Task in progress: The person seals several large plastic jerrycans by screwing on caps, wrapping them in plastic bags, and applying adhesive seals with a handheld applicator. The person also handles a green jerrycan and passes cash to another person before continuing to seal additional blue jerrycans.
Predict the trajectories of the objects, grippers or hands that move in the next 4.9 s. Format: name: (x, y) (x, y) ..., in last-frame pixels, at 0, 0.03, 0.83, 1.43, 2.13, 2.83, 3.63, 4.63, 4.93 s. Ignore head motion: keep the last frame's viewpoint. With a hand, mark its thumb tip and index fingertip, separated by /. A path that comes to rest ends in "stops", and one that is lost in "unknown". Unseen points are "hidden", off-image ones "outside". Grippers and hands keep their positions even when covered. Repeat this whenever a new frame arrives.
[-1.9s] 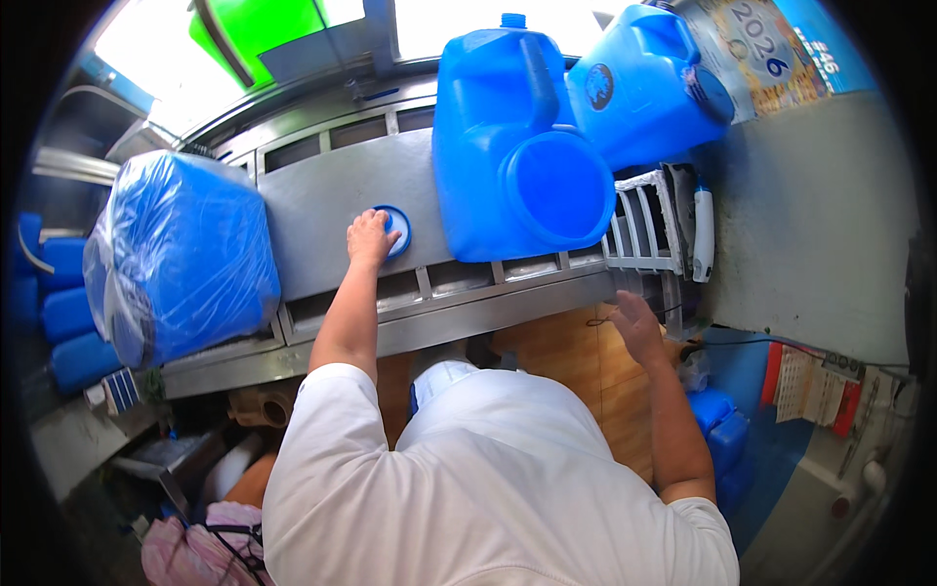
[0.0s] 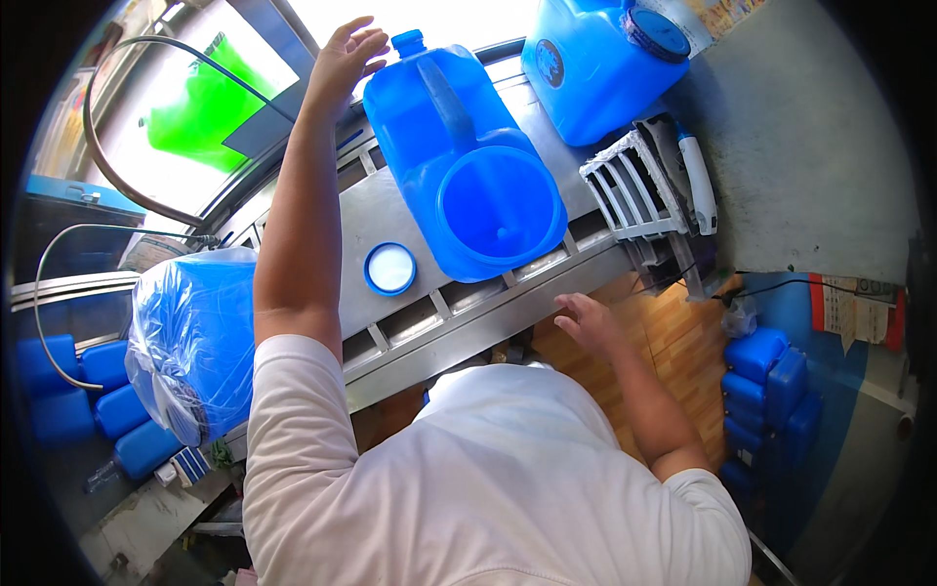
blue plastic jerrycan: (457, 161) (457, 161) (469, 164) (467, 160) (482, 189) stops
large round blue lid: (389, 268) (389, 268) (389, 268) (389, 268) (529, 230) (485, 180) (519, 193) stops
small purple seal sleeve: hidden hidden hidden hidden hidden hidden hidden (642, 277) (599, 279)
left hand: (398, 31)/(377, 18) (396, 28)/(374, 19) (422, 40)/(409, 24) (387, 162)/(369, 153) (457, 240)/(436, 177) (493, 243)/(486, 155) (464, 254)/(416, 179) (600, 305)/(592, 294) (593, 273)/(591, 275)
right hand: (559, 321)/(560, 302) (559, 320)/(560, 301) (529, 272)/(581, 208) (524, 259)/(562, 203) (556, 263)/(579, 174) (673, 302)/(673, 302) (656, 245)/(654, 226) (647, 284)/(635, 288) (618, 275)/(603, 280)

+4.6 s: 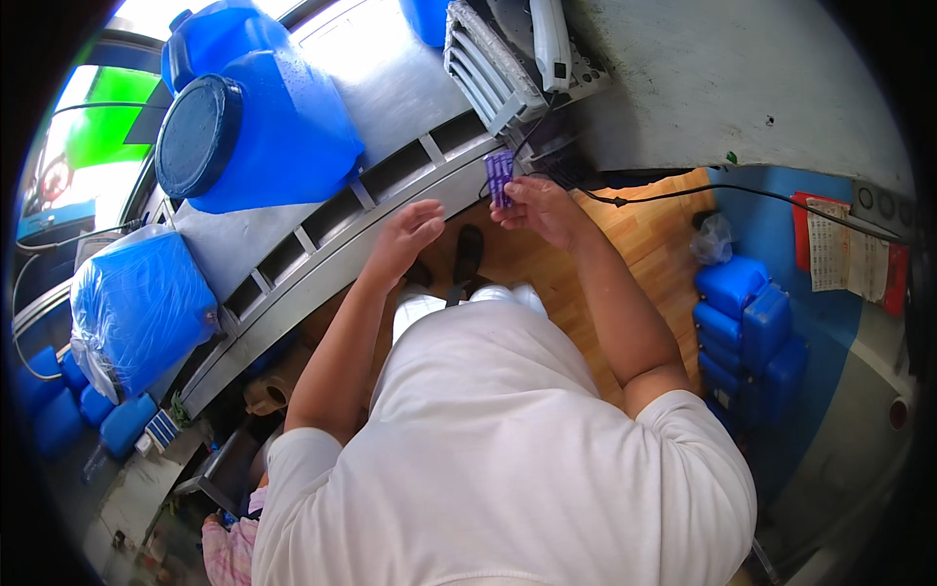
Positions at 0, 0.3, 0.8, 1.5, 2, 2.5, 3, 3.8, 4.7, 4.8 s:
small purple seal sleeve: (501, 179) (433, 187) (381, 186) (366, 196) (359, 194) (369, 174) (343, 188) (355, 179) (357, 170) (356, 170)
left hand: (439, 218)/(439, 207) (428, 182)/(432, 184) (388, 193)/(390, 190) (369, 204)/(375, 203) (370, 212)/(375, 209) (365, 201)/(372, 203) (368, 198)/(367, 195) (353, 190)/(347, 203) (357, 182)/(358, 184) (358, 182)/(357, 183)
right hand: (505, 186)/(494, 193) (463, 179)/(449, 188) (404, 179)/(416, 177) (383, 191)/(392, 190) (371, 181)/(376, 185) (389, 162)/(394, 168) (358, 192)/(361, 191) (585, 209)/(589, 205) (572, 181)/(570, 178) (573, 182)/(570, 178)

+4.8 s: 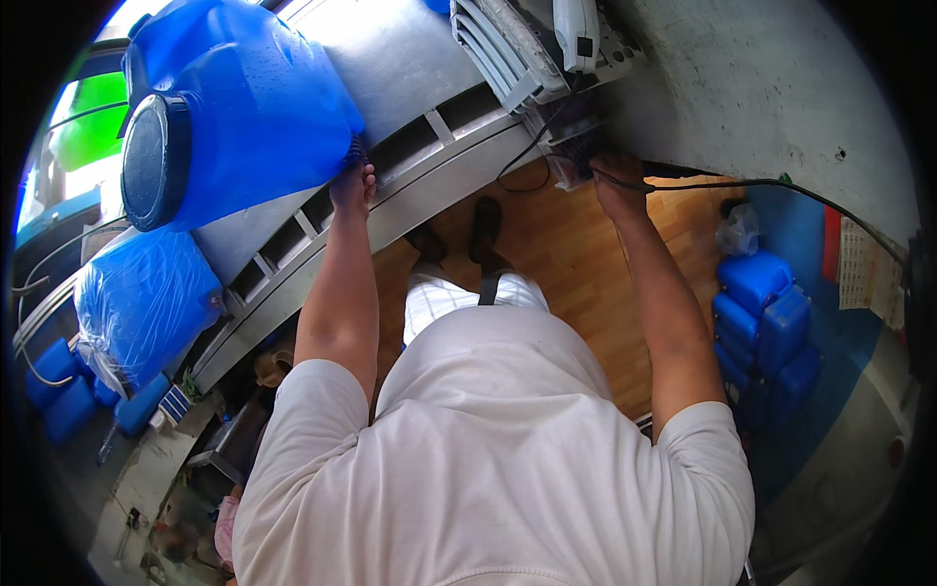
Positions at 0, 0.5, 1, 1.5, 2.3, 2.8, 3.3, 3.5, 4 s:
small purple seal sleeve: (356, 151) (354, 148) (341, 165) stops
large purple-printed seal band: hidden hidden (577, 208) (272, 231) (144, 228) (158, 174) (168, 204) (174, 203) (176, 206)
left hand: (360, 161)/(360, 161) (363, 165)/(361, 157) (486, 258)/(482, 214) (279, 200)/(272, 164) (131, 143)/(148, 126) (146, 117)/(150, 100) (135, 128)/(141, 130) (141, 122)/(149, 114) (209, 168)/(167, 65)
right hand: (597, 168)/(594, 163) (596, 166)/(597, 159) (554, 237)/(554, 231) (317, 214)/(310, 190) (161, 71)/(175, 51) (222, 160)/(251, 107) (173, 81)/(203, 54) (157, 64)/(207, 37) (563, 174)/(567, 181)

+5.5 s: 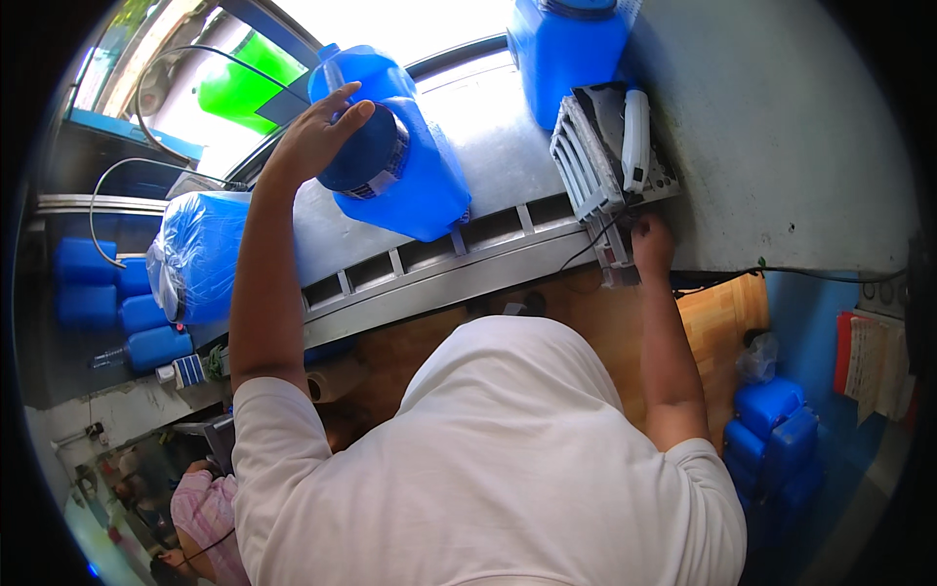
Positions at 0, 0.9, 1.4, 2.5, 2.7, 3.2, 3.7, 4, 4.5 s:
small purple seal sleeve: hidden (636, 228) (573, 153) (334, 46) (340, 43) (349, 44) (356, 45) (362, 39) (361, 40)
white heat gun with blue nozzle: (635, 139) (635, 139) (635, 139) (582, 130) (540, 110) (459, 67) (422, 49) (411, 44) (414, 30)
left hand: (369, 103)/(353, 86) (393, 107)/(396, 53) (520, 183)/(550, 141) (328, 49)/(332, 55) (335, 42)/(339, 46) (344, 43)/(348, 39) (355, 44)/(352, 36) (354, 38)/(358, 32) (358, 34)/(362, 32)
right hand: (638, 225)/(640, 222) (647, 229)/(646, 226) (576, 150)/(575, 142) (602, 151)/(598, 147) (552, 133)/(559, 126) (484, 77)/(491, 73) (452, 48)/(452, 44) (449, 32)/(442, 35) (440, 22)/(449, 21)

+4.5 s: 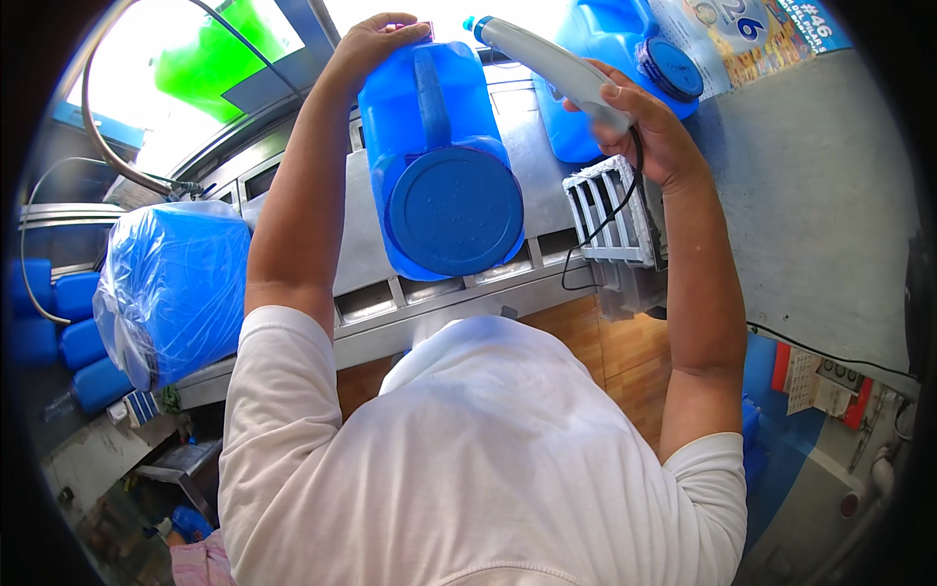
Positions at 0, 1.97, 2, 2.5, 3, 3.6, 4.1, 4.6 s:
white heat gun with blue nozzle: (553, 69) (534, 54) (534, 54) (527, 53) (531, 49) (538, 54) (535, 41) (539, 43)
left hand: (424, 24)/(415, 20) (413, 29)/(413, 22) (413, 29)/(413, 22) (408, 33)/(413, 19) (400, 35)/(405, 9) (405, 36)/(409, 8) stops
right hand: (607, 87)/(574, 64) (587, 83)/(565, 48) (587, 83)/(565, 49) (581, 85)/(564, 45) (585, 85)/(572, 46) (591, 88)/(577, 49) (582, 64)/(573, 27) (591, 67)/(578, 32)

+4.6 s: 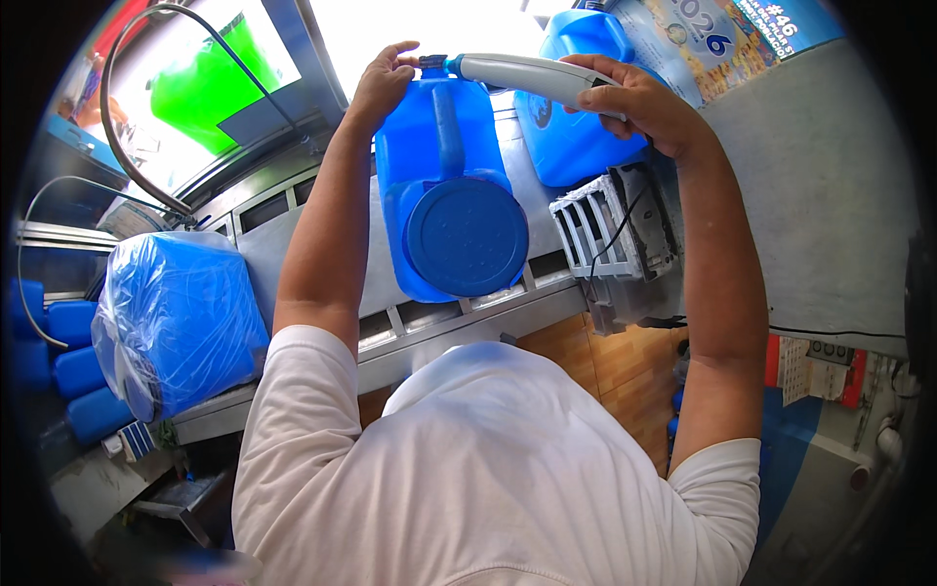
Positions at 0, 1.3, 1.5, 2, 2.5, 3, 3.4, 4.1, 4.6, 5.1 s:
white heat gun with blue nozzle: (533, 78) (535, 74) (544, 74) (583, 71) (643, 220) (615, 250) (603, 256) (601, 261) (606, 262) (602, 292)
left hand: (407, 71)/(415, 45) (410, 73)/(416, 46) (415, 69)/(420, 42) (414, 60)/(403, 37) (508, 282)/(490, 152) (504, 274)/(469, 150) (499, 277)/(468, 160) (494, 273)/(465, 161) (497, 270)/(463, 155) (492, 265)/(457, 155)
right hand: (583, 100)/(567, 66) (588, 96)/(569, 60) (588, 96)/(570, 61) (625, 116)/(611, 80) (664, 257)/(656, 224) (642, 292)/(629, 248) (635, 296)/(615, 250) (642, 304)/(617, 252) (650, 307)/(618, 251) (647, 334)/(622, 281)

